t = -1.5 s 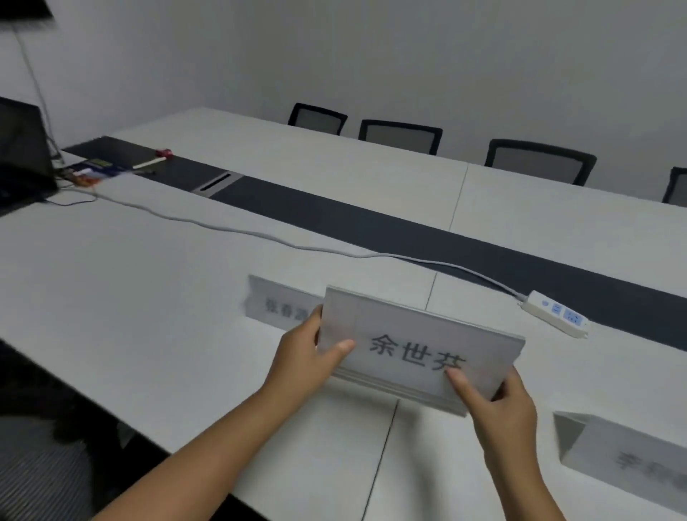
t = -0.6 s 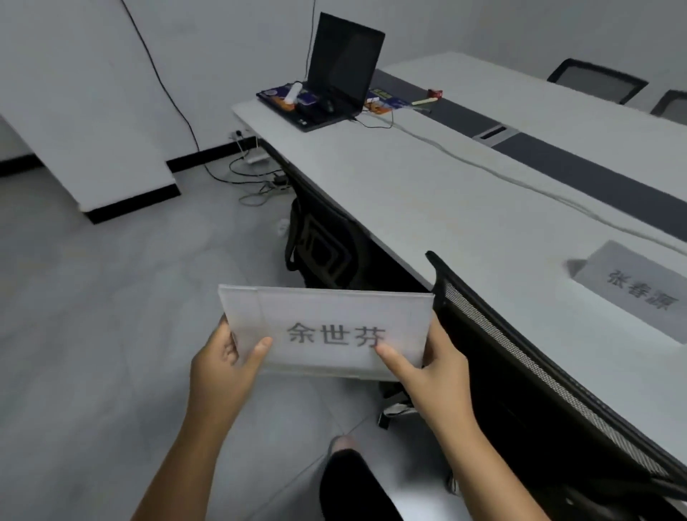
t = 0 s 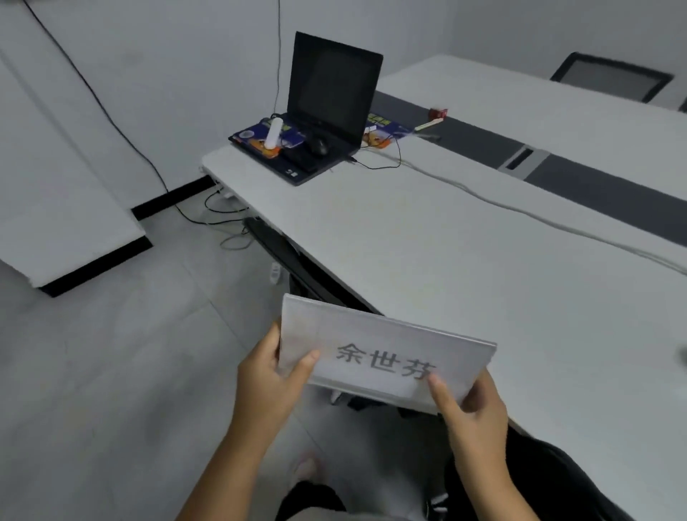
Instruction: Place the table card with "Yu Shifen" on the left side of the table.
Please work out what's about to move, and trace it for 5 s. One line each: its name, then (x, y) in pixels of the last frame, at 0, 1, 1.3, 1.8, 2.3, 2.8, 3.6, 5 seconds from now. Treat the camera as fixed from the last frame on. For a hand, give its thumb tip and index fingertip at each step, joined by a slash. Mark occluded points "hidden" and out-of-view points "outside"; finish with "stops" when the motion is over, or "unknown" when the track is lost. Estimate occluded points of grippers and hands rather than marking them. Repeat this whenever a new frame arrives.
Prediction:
white table card 余世芬 (Yu Shifen): (383, 358) (505, 287) (551, 305) (511, 222) (402, 219) (412, 219) (408, 211) (405, 208)
left hand: (317, 350)/(306, 315) (470, 262)/(473, 232) (508, 265)/(516, 238) (473, 192)/(479, 171) (389, 206)/(383, 184) (396, 205)/(392, 181) (388, 201)/(388, 177) (387, 197)/(385, 174)
right hand: (418, 375)/(441, 350) (523, 300)/(558, 303) (589, 312)/(646, 332) (563, 224)/(598, 221) (439, 228)/(455, 215) (441, 225)/(462, 222) (440, 216)/(460, 213) (437, 212)/(457, 209)

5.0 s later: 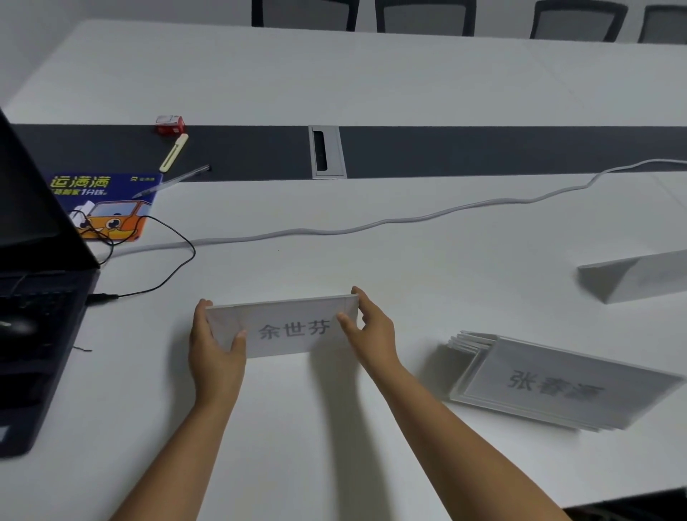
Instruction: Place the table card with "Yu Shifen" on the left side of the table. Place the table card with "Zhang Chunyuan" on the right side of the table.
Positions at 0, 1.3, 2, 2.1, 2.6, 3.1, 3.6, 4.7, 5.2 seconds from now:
white table card 张春源 (Zhang Chunyuan): (560, 385) (560, 385) (562, 387) (559, 396) outside outside hidden hidden outside
left hand: (244, 331)/(212, 298) (342, 382)/(317, 346) (512, 373)/(483, 321) (509, 383)/(476, 332) outside outside unknown
right hand: (339, 311)/(351, 283) (457, 402)/(466, 379) (610, 382)/(624, 358) (606, 390)/(614, 369) outside outside outside outside outside

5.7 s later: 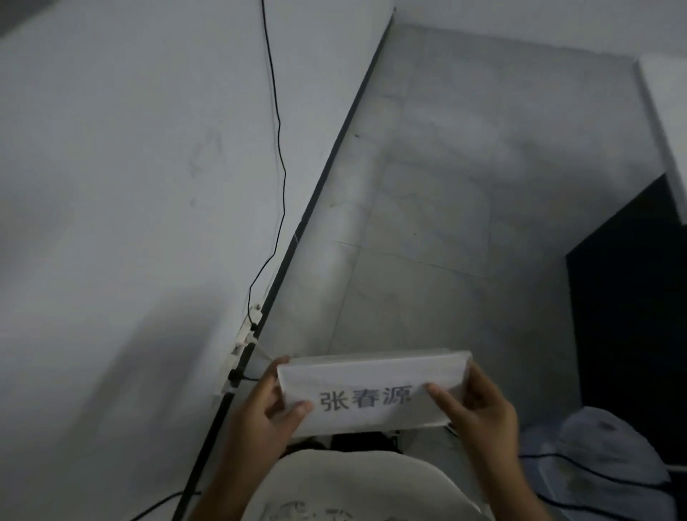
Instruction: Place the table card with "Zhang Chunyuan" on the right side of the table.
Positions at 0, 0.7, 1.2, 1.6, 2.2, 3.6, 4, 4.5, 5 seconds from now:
white table card 张春源 (Zhang Chunyuan): (371, 395) (406, 137) (492, 69) (548, 35) outside outside outside outside outside
left hand: (303, 415)/(291, 367) (372, 110)/(372, 93) (471, 39)/(474, 25) (528, 7)/outside outside outside outside outside outside
right hand: (426, 393)/(443, 363) (441, 122)/(455, 112) (528, 54)/(542, 49) (584, 19)/(600, 18) outside outside outside outside outside

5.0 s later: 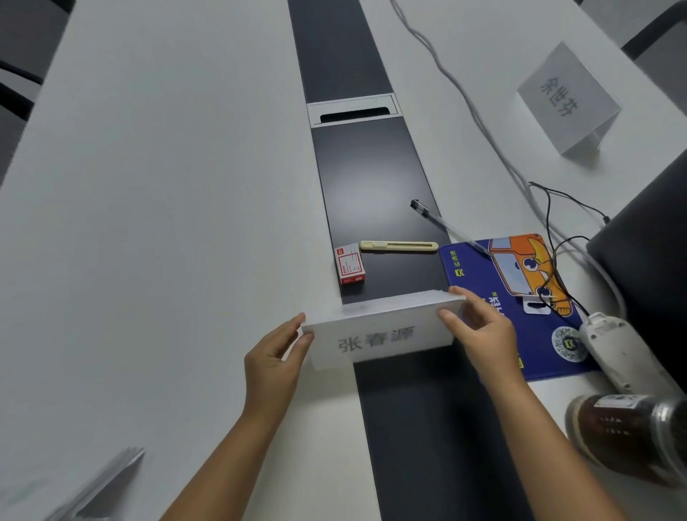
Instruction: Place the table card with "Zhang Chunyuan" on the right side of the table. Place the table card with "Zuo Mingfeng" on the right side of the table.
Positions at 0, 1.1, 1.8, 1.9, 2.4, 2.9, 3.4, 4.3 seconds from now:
white table card 左铉封 (Zuo Mingfeng): (48, 505) (48, 505) (112, 477) (113, 479) outside outside outside outside
left hand: (310, 334)/(300, 309) (77, 511)/(66, 461) outside outside outside outside outside outside
right hand: (440, 310)/(447, 285) (307, 410)/(324, 360) outside/(77, 465) outside/(85, 461) outside outside outside outside

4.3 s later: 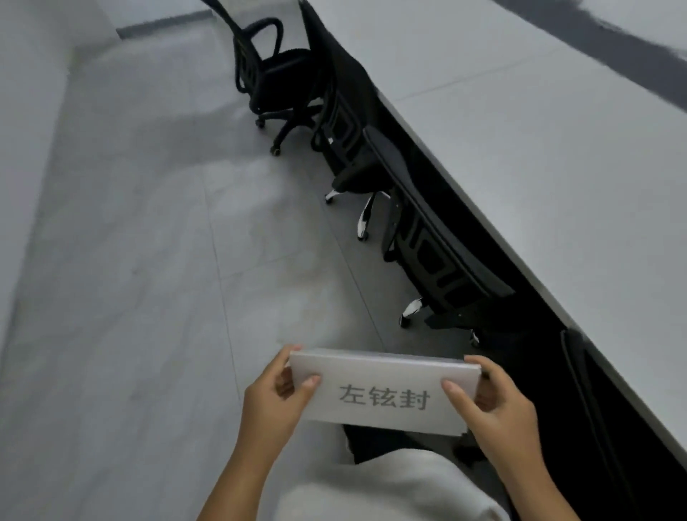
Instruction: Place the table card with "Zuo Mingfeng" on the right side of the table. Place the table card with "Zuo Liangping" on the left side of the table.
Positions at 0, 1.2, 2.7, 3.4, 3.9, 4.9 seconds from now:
white table card 左铉封 (Zuo Mingfeng): (384, 394) (589, 180) outside outside outside outside
white table card 左亮平 (Zuo Liangping): hidden hidden outside outside outside (629, 228)
left hand: (314, 380)/(304, 348) (557, 151)/(566, 132) outside outside outside (591, 182)/(593, 175)
right hand: (439, 383)/(455, 362) (636, 202)/(669, 212) outside outside outside outside

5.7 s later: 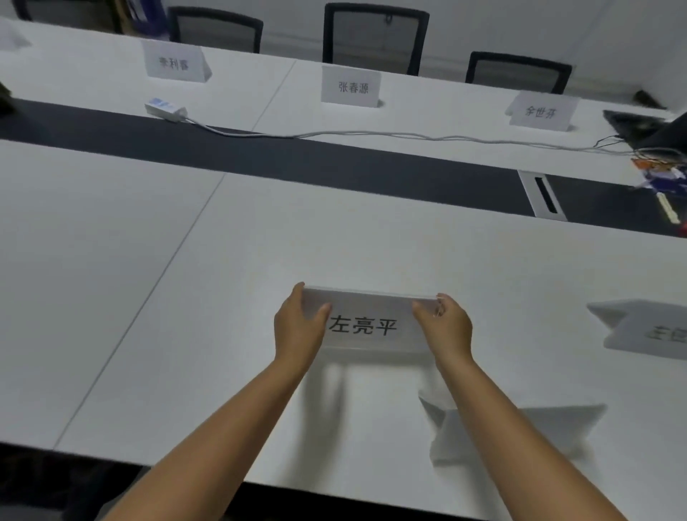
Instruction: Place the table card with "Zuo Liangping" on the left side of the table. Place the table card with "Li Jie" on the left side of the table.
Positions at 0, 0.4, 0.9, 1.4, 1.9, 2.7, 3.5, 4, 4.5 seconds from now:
white table card 左亮平 (Zuo Liangping): (367, 322) (367, 312) (372, 306) (366, 302) stops
white table card 李杰 (Li Jie): (521, 432) (521, 432) (521, 432) (521, 432) (526, 435) (368, 497) outside (9, 354) outside
left hand: (328, 303)/(308, 287) (331, 290)/(313, 272) (338, 287)/(312, 268) (439, 437)/(411, 385) (469, 434)/(430, 389) (259, 520)/(216, 486) outside outside outside
right hand: (416, 299)/(439, 289) (408, 294)/(429, 293) (416, 287)/(443, 282) (596, 393)/(609, 380) (570, 413)/(573, 385) (423, 440)/(431, 392) outside (85, 332)/(132, 308) (18, 303)/(85, 287)

